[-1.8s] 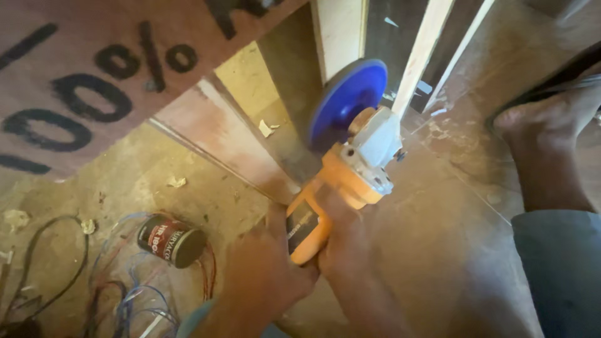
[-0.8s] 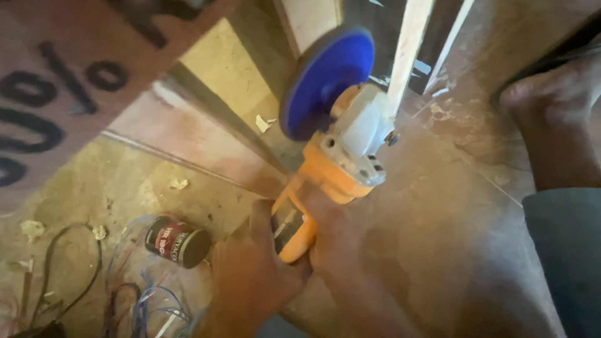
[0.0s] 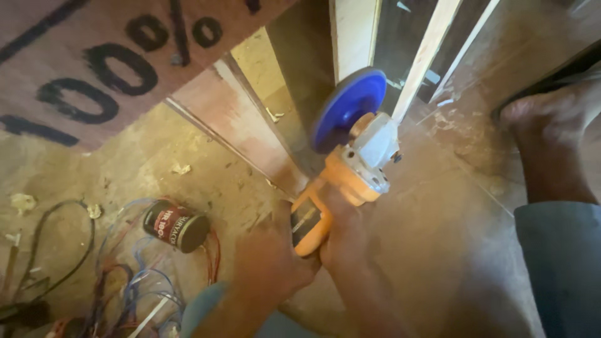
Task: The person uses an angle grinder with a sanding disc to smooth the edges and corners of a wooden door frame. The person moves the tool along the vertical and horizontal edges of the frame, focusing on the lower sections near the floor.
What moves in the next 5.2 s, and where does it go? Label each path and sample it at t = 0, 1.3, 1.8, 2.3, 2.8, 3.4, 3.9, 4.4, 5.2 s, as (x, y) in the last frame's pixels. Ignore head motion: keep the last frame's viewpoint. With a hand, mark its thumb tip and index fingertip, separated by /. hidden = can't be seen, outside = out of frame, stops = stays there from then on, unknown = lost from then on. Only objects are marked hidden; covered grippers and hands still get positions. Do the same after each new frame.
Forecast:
orange angle grinder with blue sanding disc: (351, 167) (349, 151) (353, 160) (350, 172) (347, 174) (347, 169) (346, 173) (350, 169) (350, 183)
left hand: (324, 238)/(291, 210) (323, 237)/(290, 189) (325, 239)/(299, 196) (323, 241)/(300, 213) (323, 241)/(299, 205) (322, 239)/(299, 206) (318, 239)/(298, 212) (320, 242)/(296, 205) (329, 240)/(304, 213)
right hand: (329, 184)/(326, 172) (323, 178)/(331, 158) (329, 170)/(332, 158) (327, 181)/(335, 163) (330, 181)/(333, 168) (327, 184)/(334, 169) (329, 182)/(341, 163) (333, 185)/(339, 171) (335, 187)/(343, 175)

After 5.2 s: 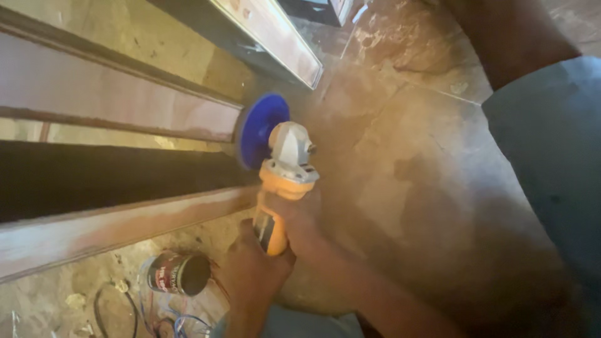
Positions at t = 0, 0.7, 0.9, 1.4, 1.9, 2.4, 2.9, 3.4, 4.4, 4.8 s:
orange angle grinder with blue sanding disc: (284, 174) (280, 170) (282, 175) (275, 172) (272, 172) (280, 176) (281, 171) (280, 166) (230, 171) (245, 174)
left hand: (290, 238)/(257, 224) (284, 242)/(250, 229) (282, 240)/(252, 231) (281, 246)/(247, 223) (278, 242)/(243, 231) (289, 248)/(254, 234) (289, 238)/(256, 226) (284, 239)/(252, 225) (248, 258)/(208, 241) (262, 252)/(222, 231)
right hand: (264, 193)/(271, 172) (260, 198)/(265, 179) (261, 193)/(265, 178) (253, 195)/(257, 177) (251, 193)/(254, 177) (255, 194)/(259, 178) (262, 191)/(268, 173) (263, 192)/(265, 172) (203, 214)/(207, 183) (214, 208)/(217, 187)

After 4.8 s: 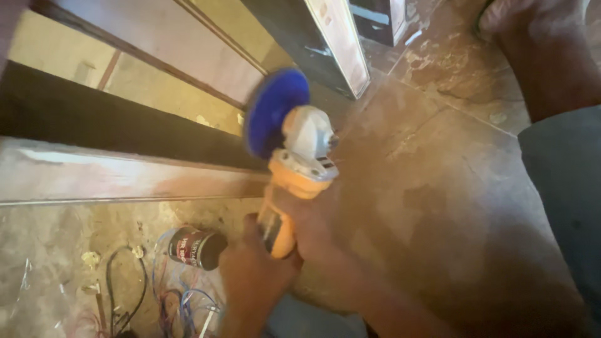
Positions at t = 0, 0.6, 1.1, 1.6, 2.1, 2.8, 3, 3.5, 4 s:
orange angle grinder with blue sanding disc: (297, 165) (300, 159) (283, 151) (291, 157) (308, 162) (300, 185) (285, 174) (275, 165) (247, 165)
left hand: (298, 241)/(262, 216) (301, 239)/(264, 218) (286, 239)/(250, 219) (292, 236)/(257, 219) (304, 237)/(273, 218) (296, 249)/(266, 230) (278, 255)/(242, 230) (264, 254)/(228, 239) (250, 260)/(206, 245)
right hand: (271, 190)/(274, 172) (279, 189)/(282, 172) (260, 193)/(265, 173) (271, 195)/(275, 172) (290, 192)/(294, 169) (278, 202)/(284, 185) (273, 215)/(272, 199) (265, 203)/(265, 192) (228, 215)/(232, 198)

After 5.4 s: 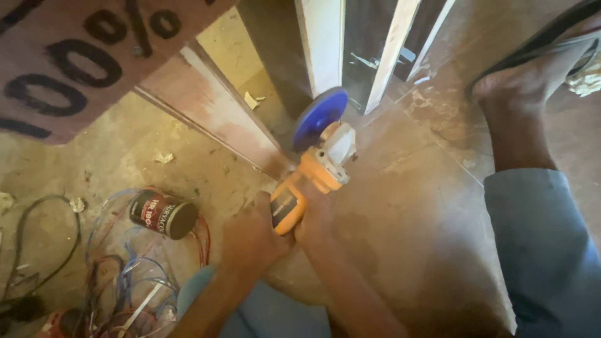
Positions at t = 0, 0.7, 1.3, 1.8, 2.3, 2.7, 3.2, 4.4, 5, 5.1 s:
orange angle grinder with blue sanding disc: (316, 162) (320, 153) (323, 158) (325, 155) (334, 157) (339, 160) (332, 162) (332, 160) (342, 160) (340, 153)
left hand: (295, 217)/(271, 203) (293, 219)/(264, 203) (294, 215)/(269, 197) (300, 221)/(278, 199) (310, 222)/(285, 200) (320, 215)/(297, 199) (303, 221)/(282, 199) (310, 221)/(287, 197) (320, 217)/(297, 194) (311, 215)/(286, 184)
right hand: (301, 177)/(300, 169) (298, 177)/(296, 168) (300, 183)/(301, 173) (304, 180)/(310, 168) (320, 174)/(326, 159) (322, 176)/(326, 166) (317, 177)/(323, 165) (314, 172)/(319, 157) (324, 169)/(328, 154) (320, 168)/(325, 151)

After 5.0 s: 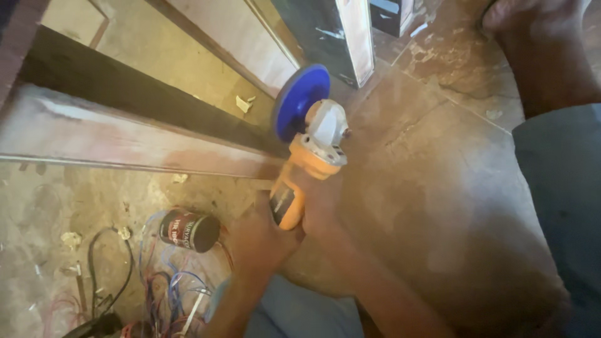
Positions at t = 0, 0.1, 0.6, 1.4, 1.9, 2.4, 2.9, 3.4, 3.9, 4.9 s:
orange angle grinder with blue sanding disc: (311, 150) (305, 143) (319, 157) (332, 157) (329, 154) (335, 148) (323, 160) (327, 157) (325, 160) (324, 153)
left hand: (304, 216)/(274, 198) (292, 217)/(258, 191) (311, 212)/(288, 199) (327, 209)/(301, 199) (328, 213)/(298, 203) (327, 207)/(300, 194) (318, 223)/(284, 210) (317, 220)/(288, 203) (319, 220)/(291, 206) (325, 215)/(291, 204)
right hand: (289, 167)/(294, 148) (282, 168)/(287, 147) (302, 168)/(309, 155) (313, 163)/(319, 152) (313, 164)/(318, 154) (316, 162)/(318, 156) (308, 171)/(313, 158) stops

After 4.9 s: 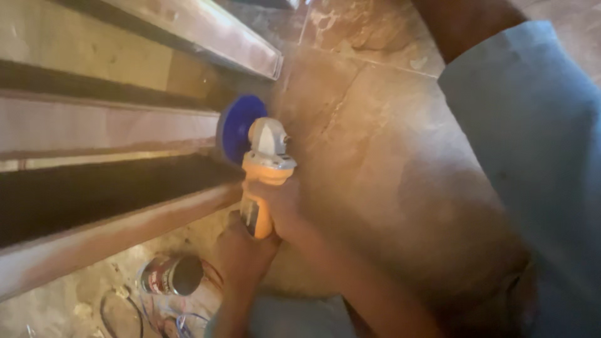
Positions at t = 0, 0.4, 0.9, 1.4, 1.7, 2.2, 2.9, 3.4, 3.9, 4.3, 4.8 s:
orange angle grinder with blue sanding disc: (264, 163) (263, 158) (266, 163) (264, 158) (266, 160) (272, 162) (249, 176) (258, 183) (251, 180) (277, 179) (248, 195)
left hand: (283, 225)/(248, 224) (273, 223)/(248, 215) (273, 220)/(250, 221) (282, 223)/(249, 220) (277, 224)/(252, 219) (280, 229)/(255, 224) (266, 237)/(235, 236) (266, 240)/(239, 235) (259, 236)/(236, 234) (276, 245)/(248, 228) (269, 248)/(240, 218)
right hand: (250, 186)/(256, 173) (252, 182)/(256, 169) (250, 183)/(254, 168) (250, 184)/(256, 168) (252, 180)/(255, 166) (256, 181)/(260, 169) (235, 203)/(240, 186) (241, 205)/(248, 190) (237, 201)/(244, 183) (270, 195)/(280, 174) outside

